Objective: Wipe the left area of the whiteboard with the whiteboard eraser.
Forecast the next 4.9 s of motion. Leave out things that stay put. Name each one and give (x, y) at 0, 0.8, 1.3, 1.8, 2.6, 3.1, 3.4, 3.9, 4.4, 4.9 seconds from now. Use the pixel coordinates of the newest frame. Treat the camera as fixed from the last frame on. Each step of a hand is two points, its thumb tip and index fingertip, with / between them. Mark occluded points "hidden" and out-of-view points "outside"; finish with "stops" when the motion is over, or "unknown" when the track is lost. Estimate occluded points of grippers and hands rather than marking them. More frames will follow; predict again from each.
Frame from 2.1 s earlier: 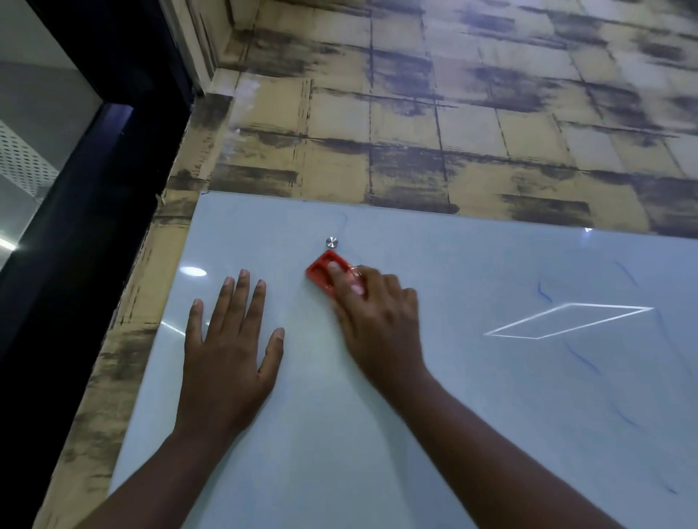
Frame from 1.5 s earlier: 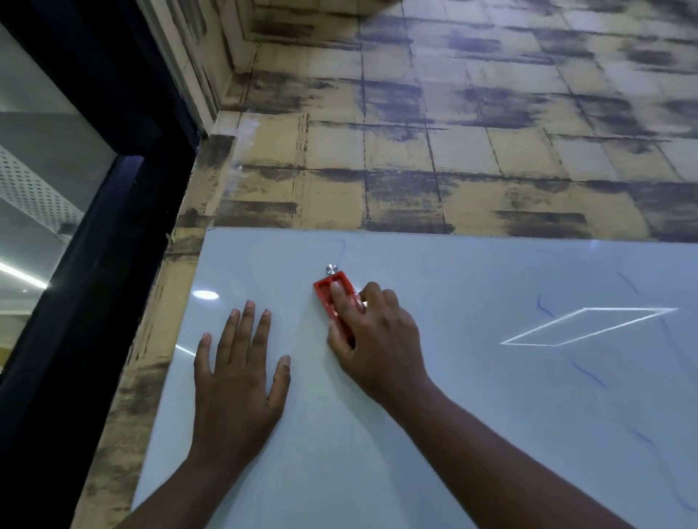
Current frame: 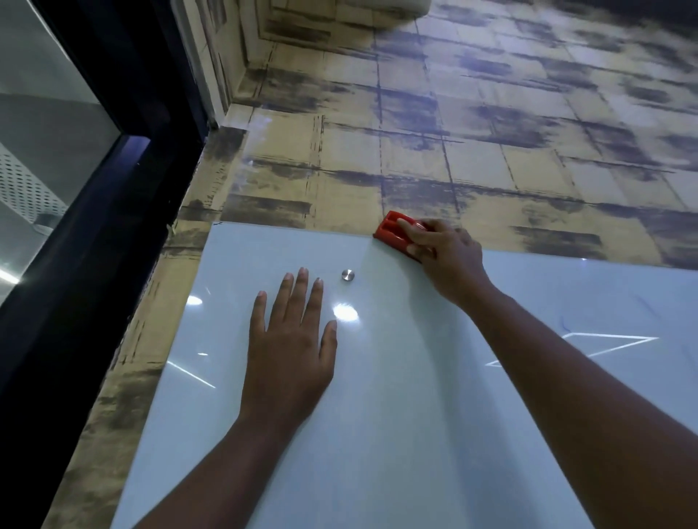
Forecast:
red whiteboard eraser: (407, 237) (452, 277) (390, 297) (540, 301) (541, 378) (622, 418) outside outside outside outside
left hand: (325, 322)/(310, 280) (323, 330)/(306, 289) (341, 353)/(312, 310) (382, 357)/(371, 315) (447, 428)/(433, 372) (451, 475)/(430, 412) outside/(447, 493) outside/(448, 528) outside outside
right hand: (415, 241)/(404, 216) (448, 284)/(447, 256) (374, 304)/(385, 269) (533, 298)/(533, 271) (547, 395)/(535, 354) (613, 439)/(623, 396) outside/(574, 522) outside outside outside

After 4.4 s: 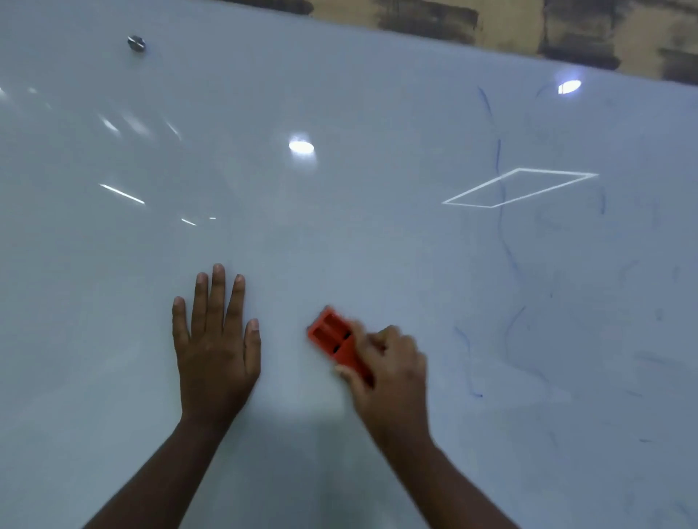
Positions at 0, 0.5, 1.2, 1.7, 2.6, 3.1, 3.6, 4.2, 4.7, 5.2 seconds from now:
red whiteboard eraser: (346, 348) (388, 348) (297, 328) (419, 401) (441, 516) outside outside outside outside outside
left hand: (244, 320)/(227, 277) (241, 361)/(223, 320) (242, 365)/(222, 323) (239, 380)/(218, 341) (245, 444)/(221, 408) (250, 456)/(225, 419) (244, 517)/(224, 473) outside/(220, 508) outside outside
right hand: (339, 370)/(355, 327) (388, 363)/(408, 324) (286, 343)/(319, 306) (408, 423)/(442, 388) outside/(462, 505) outside outside outside outside outside

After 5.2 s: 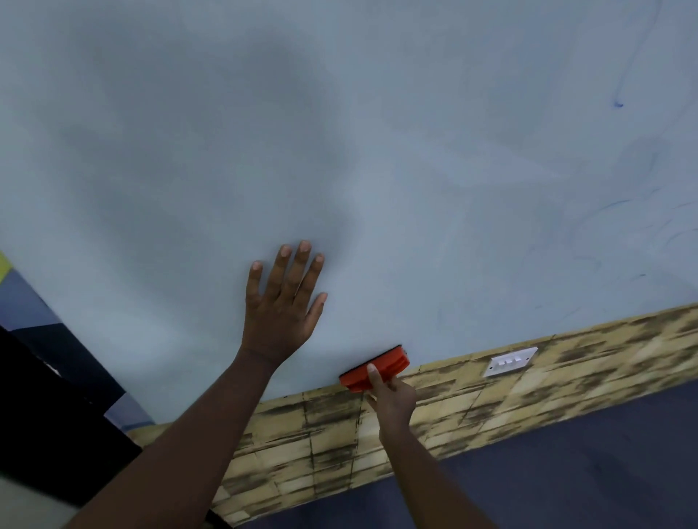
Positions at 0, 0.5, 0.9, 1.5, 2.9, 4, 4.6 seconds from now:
red whiteboard eraser: (374, 370) (403, 323) (339, 363) (327, 357) (392, 315) (502, 321) (492, 343)
left hand: (317, 287)/(308, 251) (311, 304)/(302, 269) (294, 330)/(291, 295) (210, 368)/(197, 331) (312, 345)/(316, 307) (393, 327)/(403, 249) (379, 337)/(398, 253)
right hand: (369, 368)/(371, 383) (404, 316)/(402, 326) (340, 362)/(341, 368) (331, 353)/(328, 367) (394, 316)/(406, 312) (502, 316)/(498, 325) (486, 339)/(497, 350)

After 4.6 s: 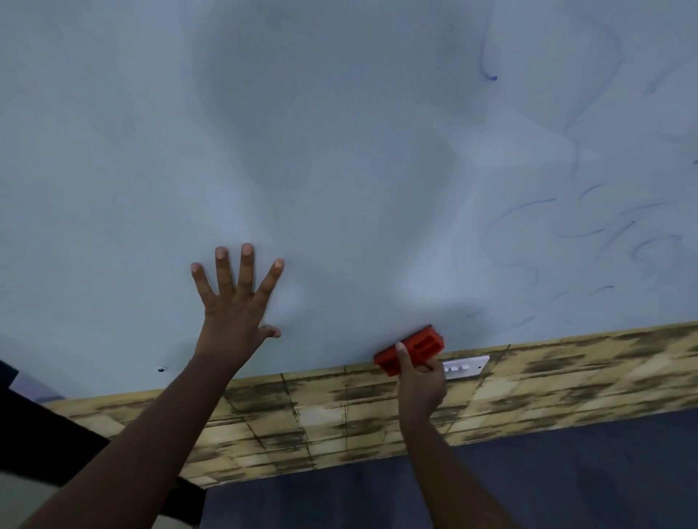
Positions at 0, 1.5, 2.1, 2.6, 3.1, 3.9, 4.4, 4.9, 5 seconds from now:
red whiteboard eraser: (409, 351) (364, 322) (424, 350) (370, 318) (477, 344) (477, 303) (525, 286) (423, 301) (415, 328)
left hand: (273, 336)/(272, 251) (278, 341)/(277, 259) (295, 303)/(309, 273) (323, 312)/(323, 277) (365, 264)/(357, 225) (368, 268)/(362, 230) (369, 271)/(363, 233) (369, 274)/(364, 237) (367, 278)/(364, 240)
right hand: (401, 346)/(416, 359) (355, 329)/(388, 298) (428, 341)/(427, 346) (362, 317)/(393, 313) (480, 340)/(484, 340) (456, 318)/(491, 295) (517, 289)/(543, 281) (413, 321)/(432, 288) (402, 341)/(411, 306)

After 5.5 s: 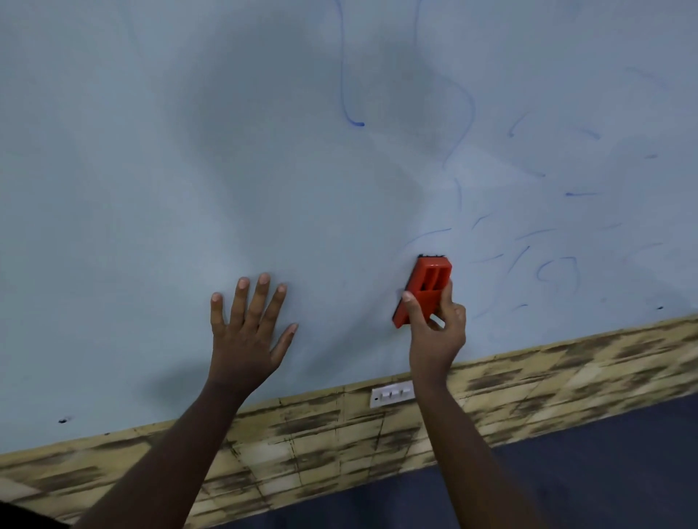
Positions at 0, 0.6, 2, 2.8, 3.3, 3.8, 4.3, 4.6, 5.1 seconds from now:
red whiteboard eraser: (423, 290) (315, 390) (468, 216) (504, 190) (304, 184) (516, 120) (289, 63) (405, 36) (375, 0)
left hand: (291, 321)/(272, 282) (305, 337)/(278, 286) (267, 182)/(223, 121) (266, 182)/(225, 124) (268, 187)/(228, 126) (232, 126)/(185, 56) outside outside outside
right hand: (409, 298)/(447, 283) (330, 378)/(316, 389) (453, 218)/(496, 203) (492, 188)/(543, 161) (283, 201)/(325, 143) (511, 110)/(577, 73) (260, 83)/(316, 11) (395, 51)/outside (345, 12)/outside

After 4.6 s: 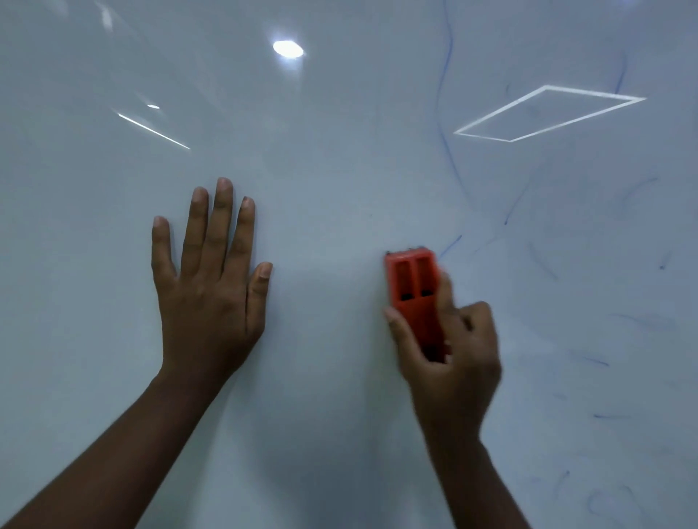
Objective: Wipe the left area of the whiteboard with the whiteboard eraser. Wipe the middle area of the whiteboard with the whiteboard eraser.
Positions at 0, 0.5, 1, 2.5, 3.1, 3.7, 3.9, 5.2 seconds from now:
red whiteboard eraser: (418, 301) (394, 280) (435, 232) (390, 159) (480, 30) (319, 76) (374, 17) outside
left hand: (254, 257)/(231, 200) (255, 259)/(232, 201) (254, 260)/(230, 202) (266, 48)/outside (266, 49)/outside (245, 49)/outside (243, 49)/outside outside
right hand: (410, 312)/(459, 274) (372, 287)/(421, 256) (428, 236)/(476, 189) (382, 168)/(413, 120) (466, 32)/outside (307, 96)/(326, 18) (365, 33)/outside outside

